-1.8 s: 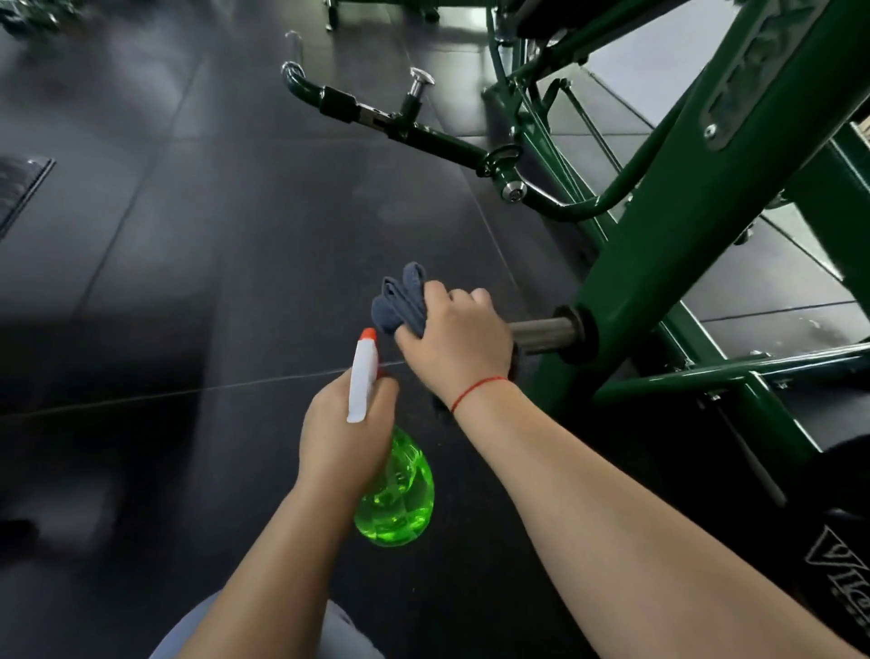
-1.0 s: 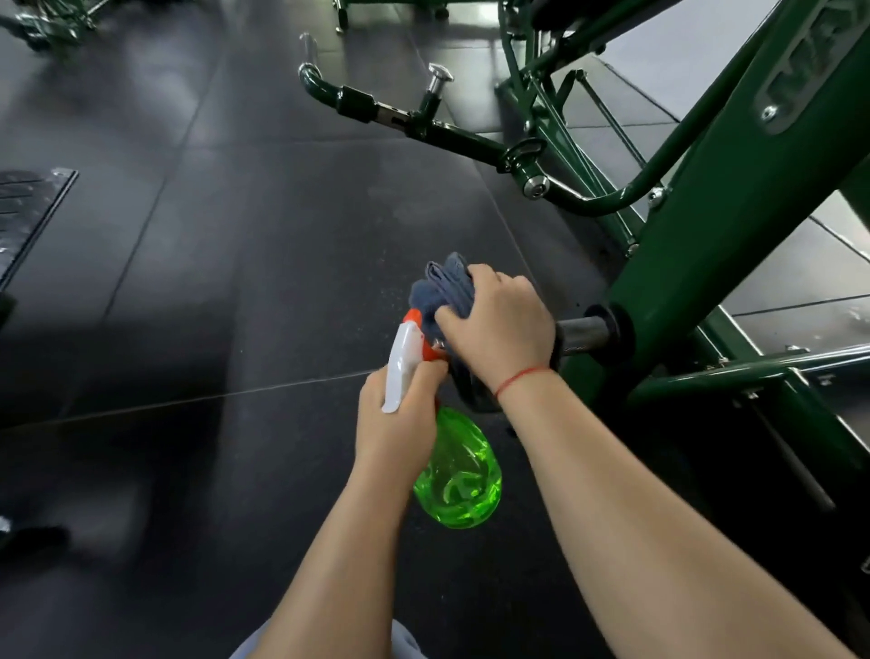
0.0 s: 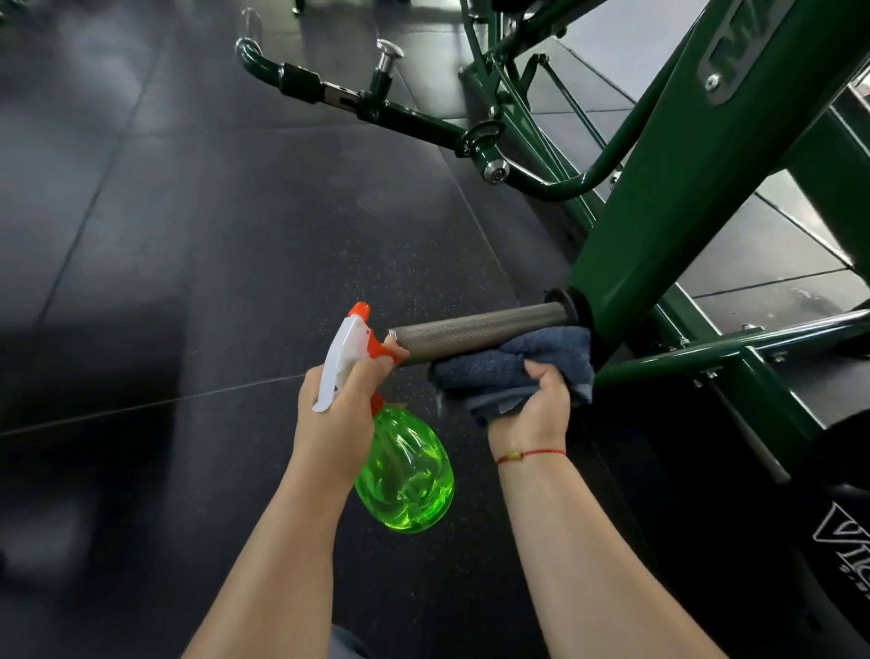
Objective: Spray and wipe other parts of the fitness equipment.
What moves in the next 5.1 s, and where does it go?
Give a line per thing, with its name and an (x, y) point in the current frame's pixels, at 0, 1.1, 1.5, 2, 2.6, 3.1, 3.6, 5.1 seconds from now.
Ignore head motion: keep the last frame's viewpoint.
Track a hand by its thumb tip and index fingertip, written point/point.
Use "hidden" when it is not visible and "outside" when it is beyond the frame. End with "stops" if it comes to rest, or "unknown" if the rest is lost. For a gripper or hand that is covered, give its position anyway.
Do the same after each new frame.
green spray bottle: (397, 442) (396, 463) (365, 477) (352, 508) (428, 473) (651, 318) (849, 113) (570, 292)
blue-gray cleaning cloth: (511, 370) (442, 376) (473, 370) (494, 320) (445, 311) outside hidden outside
left hand: (387, 354)/(406, 323) (391, 370)/(417, 369) (366, 376)/(384, 354) (355, 403)/(358, 411) (441, 356)/(442, 383) (772, 92)/(734, 185) outside outside/(602, 136)
right hand: (520, 364)/(510, 351) (430, 396)/(426, 383) (459, 374)/(489, 344) (449, 301)/(467, 301) (441, 320)/(445, 268) outside unknown

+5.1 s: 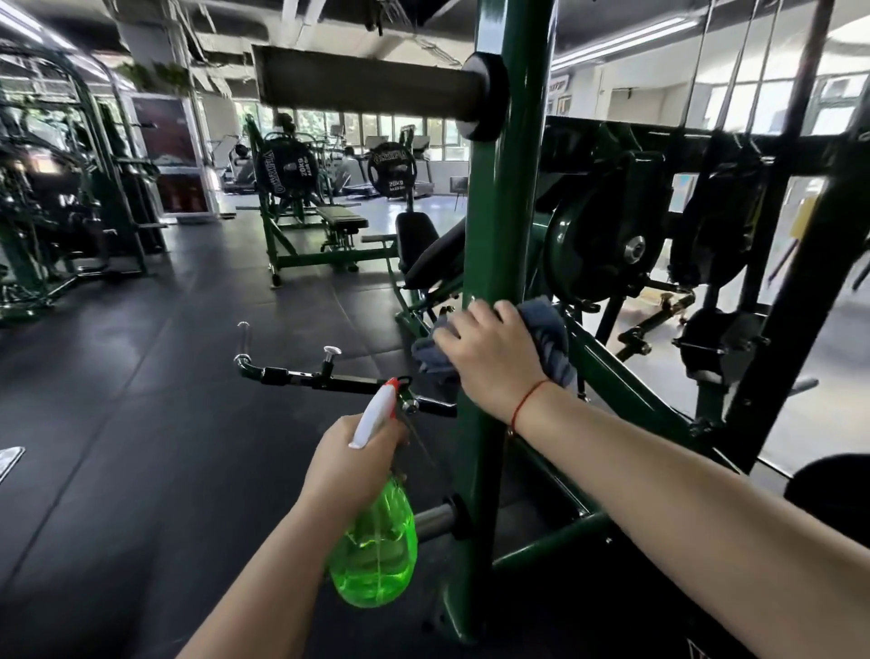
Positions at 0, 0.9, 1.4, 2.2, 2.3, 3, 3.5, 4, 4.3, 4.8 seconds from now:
green spray bottle: (378, 519) (441, 456) (499, 396) (491, 397) (491, 395) (499, 401) (460, 476) (399, 507) (386, 509) (393, 525)
blue-gray cleaning cloth: (538, 337) (505, 237) (543, 220) (533, 328) (534, 309) (517, 358) (507, 459) (524, 339) (453, 357) (495, 379)
left hand: (402, 426)/(393, 450) (465, 364)/(461, 395) (523, 302)/(495, 338) (518, 317)/(529, 292) (513, 315)/(533, 300) (513, 333)/(532, 326) (476, 409)/(494, 412) (414, 431)/(414, 454) (405, 419)/(416, 450) (403, 438)/(407, 469)
right hand: (473, 351)/(453, 340) (511, 254)/(535, 208) (553, 207)/(564, 200) (521, 291)/(515, 294) (523, 257)/(517, 268) (499, 310)/(491, 317) (503, 412)/(502, 414) (486, 354)/(549, 334) (476, 379)/(464, 325) (447, 390)/(452, 381)

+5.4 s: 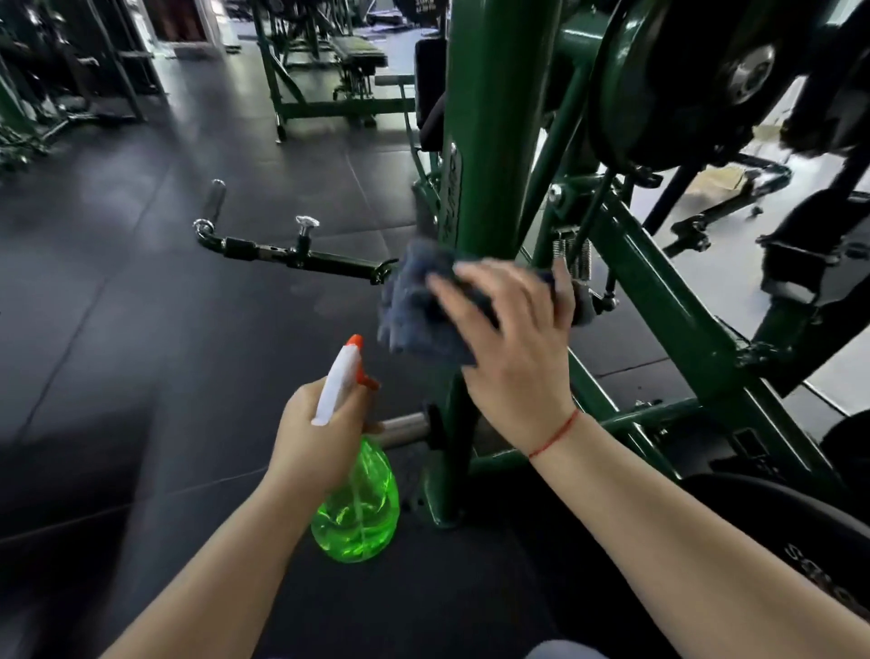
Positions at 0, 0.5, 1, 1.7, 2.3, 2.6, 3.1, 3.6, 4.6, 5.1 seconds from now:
green spray bottle: (360, 481) (433, 500) hidden hidden hidden hidden hidden hidden hidden hidden
blue-gray cleaning cloth: (442, 310) (495, 424) (791, 138) hidden hidden hidden outside outside outside outside
left hand: (372, 374)/(363, 410) (441, 395)/(440, 414) outside/(836, 46) unknown
right hand: (464, 317)/(438, 273) (492, 426)/(503, 393) (839, 63)/(800, 113) unknown

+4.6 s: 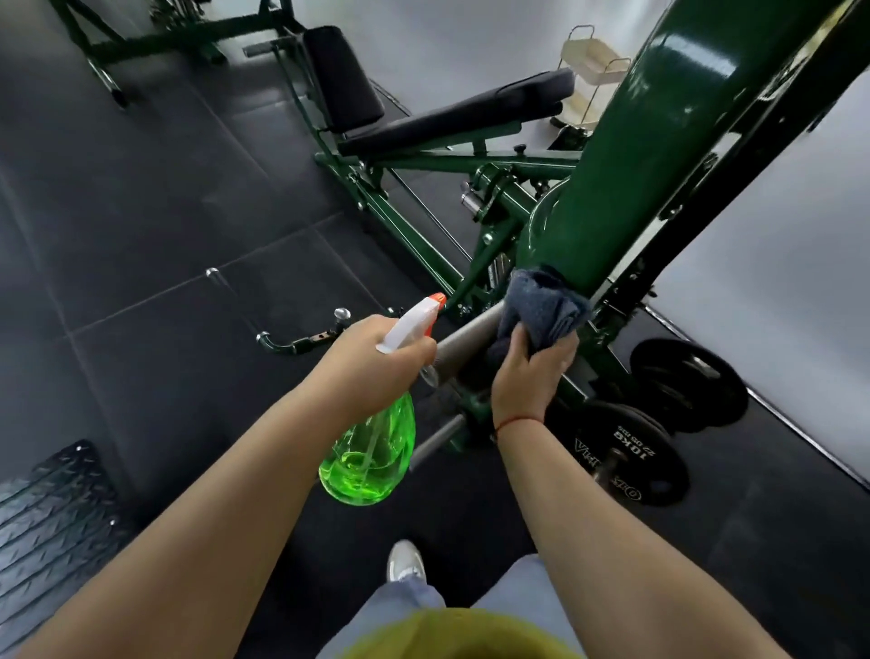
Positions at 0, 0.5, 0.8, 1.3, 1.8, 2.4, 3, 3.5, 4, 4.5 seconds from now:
green spray bottle: (377, 432) (390, 444) (382, 435) (464, 322) (667, 81) outside outside outside (775, 32) (629, 36)
blue-gray cleaning cloth: (541, 310) (516, 350) (472, 389) (589, 297) outside outside outside outside outside outside
left hand: (432, 346)/(398, 368) (449, 354)/(432, 377) (448, 346)/(446, 366) (564, 246)/(535, 258) outside outside outside outside outside outside
right hand: (520, 328)/(562, 317) (540, 330)/(506, 330) (519, 337)/(472, 347) (635, 250)/(602, 262) outside outside outside outside outside outside

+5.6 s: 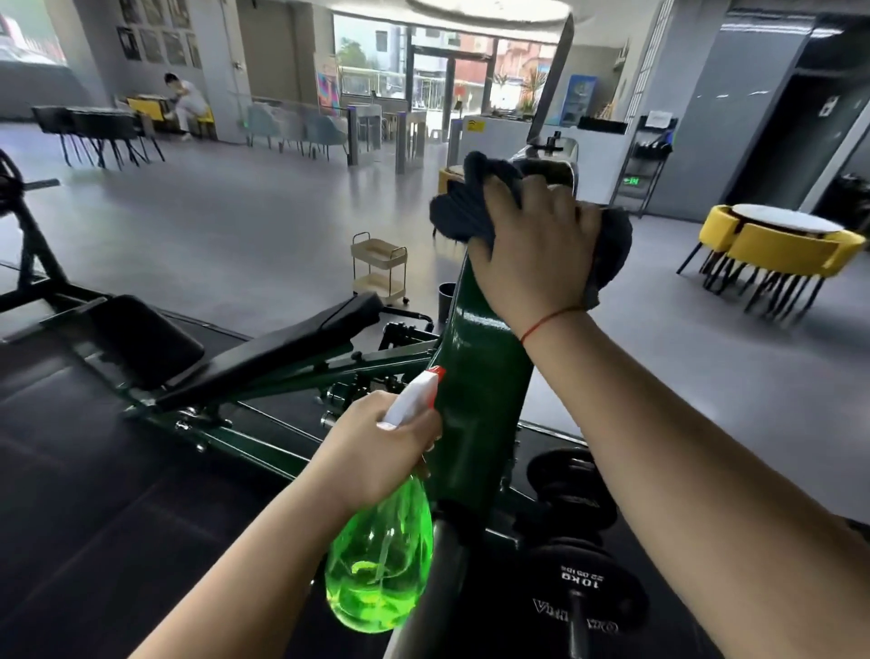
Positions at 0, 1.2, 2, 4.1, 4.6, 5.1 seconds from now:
green spray bottle: (385, 527) (416, 614) (463, 544) (562, 367) (507, 382) (361, 460)
blue-gray cleaning cloth: (483, 211) (485, 456) (530, 454) (562, 162) (542, 159) (466, 204)
left hand: (437, 422)/(419, 441) (426, 521)/(427, 510) (465, 459)/(477, 457) (573, 257)/(543, 273) (533, 275)/(488, 271) (401, 363)/(394, 359)
right hand: (486, 234)/(499, 190) (448, 481)/(422, 462) (527, 442)/(537, 412) (548, 137)/(555, 135) (525, 132)/(534, 127) (454, 207)/(481, 184)

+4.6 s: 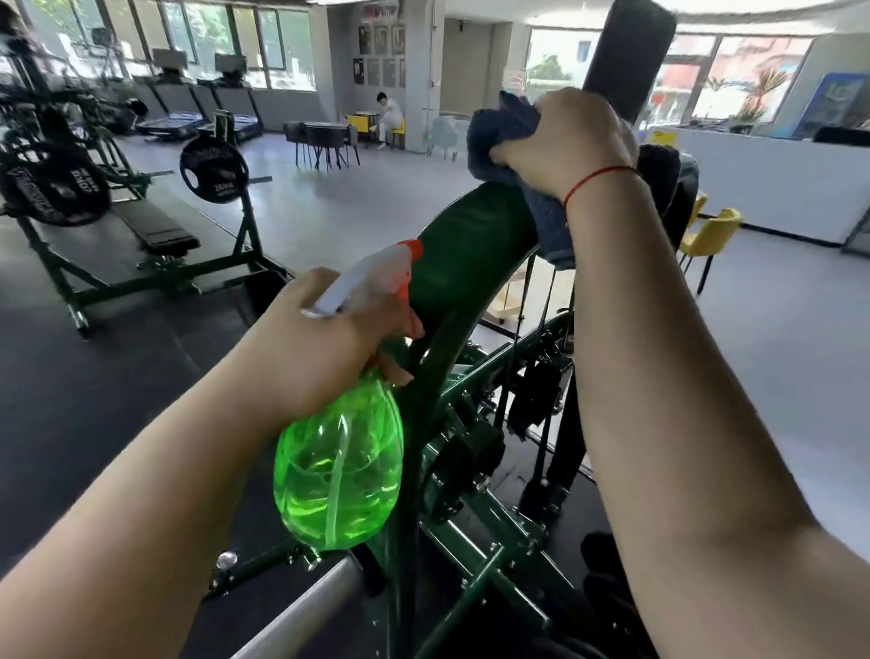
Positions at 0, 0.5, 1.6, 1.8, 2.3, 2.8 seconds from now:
green spray bottle: (345, 435) (143, 466) (166, 475) (152, 440) (230, 358) (235, 346)
blue-gray cleaning cloth: (530, 177) (380, 222) (306, 518) (248, 581) (263, 462) (255, 320)
left hand: (406, 317)/(389, 302) (196, 381)/(229, 375) (210, 380)/(229, 365) (220, 356)/(189, 315) (268, 327)/(269, 317) (258, 337)/(282, 310)
right hand: (499, 143)/(526, 137) (360, 225)/(402, 201) (301, 508)/(324, 481) (303, 469)/(326, 468) (311, 396)/(331, 407) (257, 314)/(275, 293)

